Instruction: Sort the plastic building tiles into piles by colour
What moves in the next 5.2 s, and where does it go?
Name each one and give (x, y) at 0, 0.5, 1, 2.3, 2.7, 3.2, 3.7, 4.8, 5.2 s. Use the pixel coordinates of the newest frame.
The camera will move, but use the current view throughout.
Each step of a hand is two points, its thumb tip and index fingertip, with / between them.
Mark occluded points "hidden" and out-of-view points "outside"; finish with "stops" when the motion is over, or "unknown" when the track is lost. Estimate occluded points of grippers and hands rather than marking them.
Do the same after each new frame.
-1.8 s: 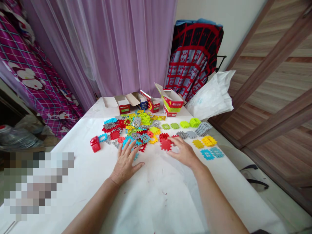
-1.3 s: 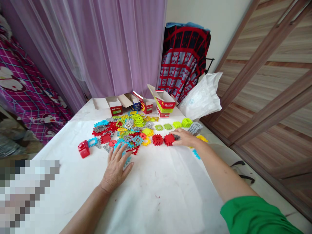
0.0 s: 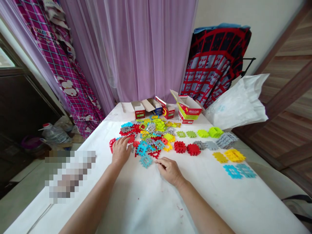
red square tile: (131, 138) (130, 139) (150, 156) (194, 148) stops
left hand: (131, 144)/(131, 139) (131, 138)/(131, 140) (151, 156)/(149, 156) (155, 162)/(154, 160) (151, 158)/(150, 157) (130, 147)/(130, 148) (136, 151)/(137, 152) (135, 146)/(137, 147) (134, 146)/(137, 148)
right hand: (159, 165)/(154, 164) (159, 164)/(154, 163) (156, 167)/(157, 149) (200, 153)/(194, 141) (196, 149)/(191, 140) (160, 168)/(155, 169) (163, 160)/(160, 159) (159, 151)/(156, 147) (159, 152)/(156, 149)

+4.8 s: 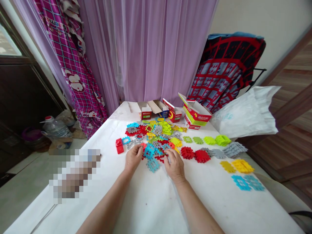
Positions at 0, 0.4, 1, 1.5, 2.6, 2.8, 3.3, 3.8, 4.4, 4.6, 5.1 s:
pale blue lattice tile: (153, 165) (153, 165) (153, 165) (153, 165) (153, 165) (153, 165) (152, 165) (160, 157) (158, 162) (167, 161) (263, 181)
left hand: (142, 148)/(143, 149) (141, 148)/(143, 150) (141, 149)/(143, 151) (142, 149)/(143, 151) (142, 149)/(144, 150) (142, 149)/(144, 151) (143, 148)/(144, 149) (155, 160)/(153, 159) (157, 158)/(153, 167) (158, 157)/(157, 165) (159, 159)/(158, 164)
right hand: (166, 156)/(163, 151) (166, 156)/(163, 153) (166, 158)/(161, 154) (166, 159)/(161, 155) (168, 158)/(163, 155) (168, 156)/(165, 151) (151, 171)/(154, 159) (159, 162)/(163, 155) (160, 168)/(159, 158) (167, 170)/(169, 159) (257, 185)/(269, 188)

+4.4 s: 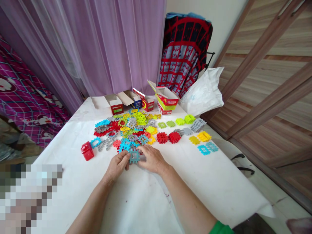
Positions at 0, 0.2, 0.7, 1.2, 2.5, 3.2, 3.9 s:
pale blue lattice tile: (134, 157) (142, 153) (217, 145) (215, 146) (213, 148) stops
left hand: (132, 153)/(129, 163) (131, 152)/(133, 159) (133, 154)/(134, 158) (134, 154)/(134, 156) (115, 147)/(118, 151) (113, 147)/(118, 151) (125, 151)/(126, 151)
right hand: (138, 161)/(135, 151) (145, 161)/(145, 149) (214, 149)/(220, 148) (211, 149)/(217, 147) (220, 149)/(218, 147) (145, 144)/(144, 143) (146, 142)/(145, 144)

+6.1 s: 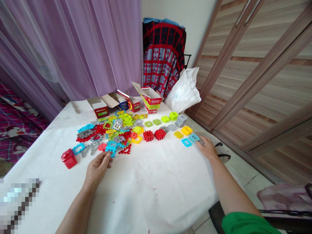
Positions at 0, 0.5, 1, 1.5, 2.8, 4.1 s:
bright blue square tile: (112, 149) (112, 149) (112, 149) (109, 152) (123, 154) (188, 141)
left hand: (112, 153)/(112, 154) (112, 153)/(112, 155) (91, 152)/(95, 155) (89, 152)/(93, 153) (117, 157)/(115, 160) (116, 156)/(115, 159)
right hand: (196, 141)/(197, 137) (197, 140)/(201, 136) (185, 141)/(183, 137) (110, 162)/(110, 153) (126, 158)/(124, 146) (191, 145)/(186, 137)

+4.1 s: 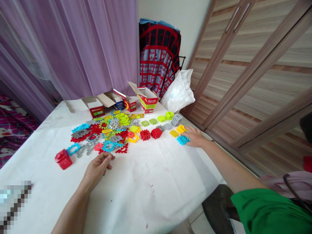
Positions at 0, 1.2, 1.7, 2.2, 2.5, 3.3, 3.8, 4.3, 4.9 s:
bright blue ring tile: (109, 146) (109, 146) (109, 146) (109, 146) (109, 146) (106, 151) (105, 152) (107, 155) (108, 153)
left hand: (113, 155)/(112, 158) (114, 156)/(112, 158) (114, 155)/(112, 158) (110, 153)/(109, 156) (103, 154)/(103, 153) (107, 155)/(107, 153) (102, 156)/(105, 156) (106, 159)/(104, 154) (106, 156)/(105, 154)
right hand: (185, 143)/(181, 136) (184, 140)/(180, 137) (183, 142)/(179, 137) (182, 141)/(173, 135) (143, 149)/(138, 151) (128, 153)/(124, 155) (137, 139)/(135, 138) (130, 145)/(127, 142) (131, 143)/(130, 144)

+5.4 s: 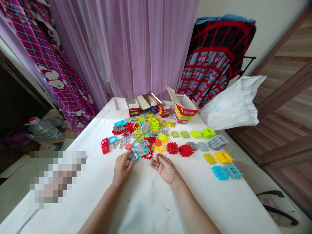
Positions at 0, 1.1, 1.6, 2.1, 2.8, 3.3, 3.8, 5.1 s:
bright blue ring tile: (135, 157) (133, 162) (134, 163) (139, 159) (141, 165) (172, 163) (195, 162) hidden
left hand: (134, 158)/(132, 152) (131, 162)/(130, 158) (130, 158)/(131, 158) (136, 160)/(136, 161) (142, 160)/(142, 159) (142, 162)/(143, 158) stops
right hand: (158, 157)/(157, 156) (161, 160)/(159, 158) (159, 157)/(158, 156) (159, 159)/(158, 157) (143, 172)/(142, 160) (171, 170)/(174, 165) (196, 169)/(199, 166) (193, 164)/(189, 161)

